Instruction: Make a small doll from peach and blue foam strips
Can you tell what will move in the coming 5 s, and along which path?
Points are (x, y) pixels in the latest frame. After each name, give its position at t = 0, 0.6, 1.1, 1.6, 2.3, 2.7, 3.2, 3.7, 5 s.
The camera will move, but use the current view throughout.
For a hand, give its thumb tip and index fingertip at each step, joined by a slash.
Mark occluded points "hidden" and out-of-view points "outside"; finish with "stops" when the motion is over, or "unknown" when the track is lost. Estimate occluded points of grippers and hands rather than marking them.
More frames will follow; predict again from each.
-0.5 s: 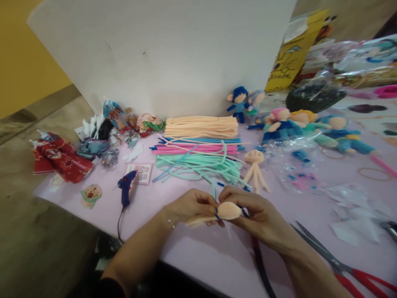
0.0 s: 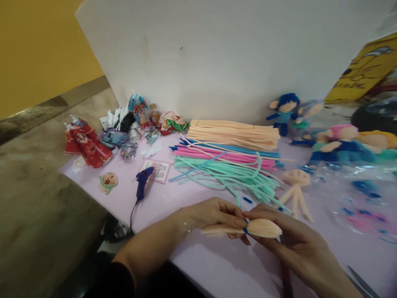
peach doll figure with blue strip around its neck: (256, 228) (258, 224) (252, 212) (250, 211) (249, 212) (249, 211) (244, 212) (246, 223) (249, 207)
left hand: (247, 226)/(243, 226) (248, 219)/(243, 210) (251, 217)/(243, 208) (249, 210)/(239, 207) (247, 207)/(243, 208) (244, 209)/(240, 207) (240, 210)/(240, 211) (241, 220)/(237, 220) (249, 209)/(237, 206)
right hand: (252, 229)/(241, 224) (247, 222)/(244, 222) (246, 210)/(246, 213) (246, 208)/(247, 218) (245, 212)/(244, 219) (246, 212)/(246, 217) (248, 213)/(243, 223) (245, 223)/(239, 228) (247, 208)/(247, 216)

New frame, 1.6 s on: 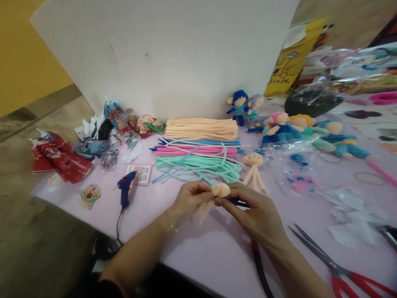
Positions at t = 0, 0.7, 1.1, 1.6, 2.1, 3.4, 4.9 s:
peach doll figure with blue strip around its neck: (218, 195) (218, 195) (218, 194) (212, 197) (215, 205) (217, 191) (213, 188)
left hand: (216, 193)/(210, 193) (215, 192)/(215, 193) (212, 194)/(212, 192) (208, 195)/(212, 196) (211, 204)/(211, 205) (216, 192)/(209, 192) (216, 190)/(206, 192)
right hand: (215, 192)/(217, 201) (214, 196)/(216, 202) (214, 195)/(217, 200) (213, 197)/(213, 206) (212, 205)/(211, 212) (215, 192)/(217, 199) (212, 194)/(213, 201)

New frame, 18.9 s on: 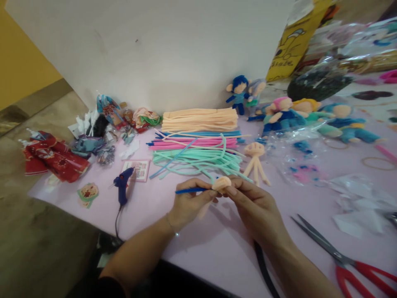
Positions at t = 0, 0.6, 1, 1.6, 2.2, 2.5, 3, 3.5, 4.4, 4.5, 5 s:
left hand: (219, 192)/(212, 190) (221, 195)/(213, 191) (216, 190)/(210, 187) (219, 192)/(213, 188) (220, 190)/(214, 188) (221, 195)/(218, 191) (220, 193)/(219, 193) (223, 197)/(220, 194) (220, 191)/(220, 194) (220, 192)/(217, 191) (221, 191)/(215, 189)

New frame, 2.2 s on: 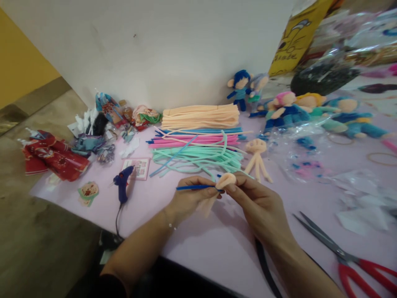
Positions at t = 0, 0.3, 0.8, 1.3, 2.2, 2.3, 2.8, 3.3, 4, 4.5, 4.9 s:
left hand: (220, 187)/(214, 186) (221, 193)/(219, 189) (221, 191)/(220, 190) (223, 194)/(220, 192) (221, 189)/(220, 192) (220, 189)/(217, 189) (221, 189)/(215, 186) stops
right hand: (223, 181)/(220, 189) (223, 182)/(220, 191) (222, 183)/(219, 192) (225, 186)/(220, 193) (226, 184)/(224, 197) (224, 183)/(223, 194) (225, 183)/(223, 188) (220, 184)/(221, 193) (222, 184)/(223, 196) (231, 177)/(225, 181) (228, 181)/(222, 184)

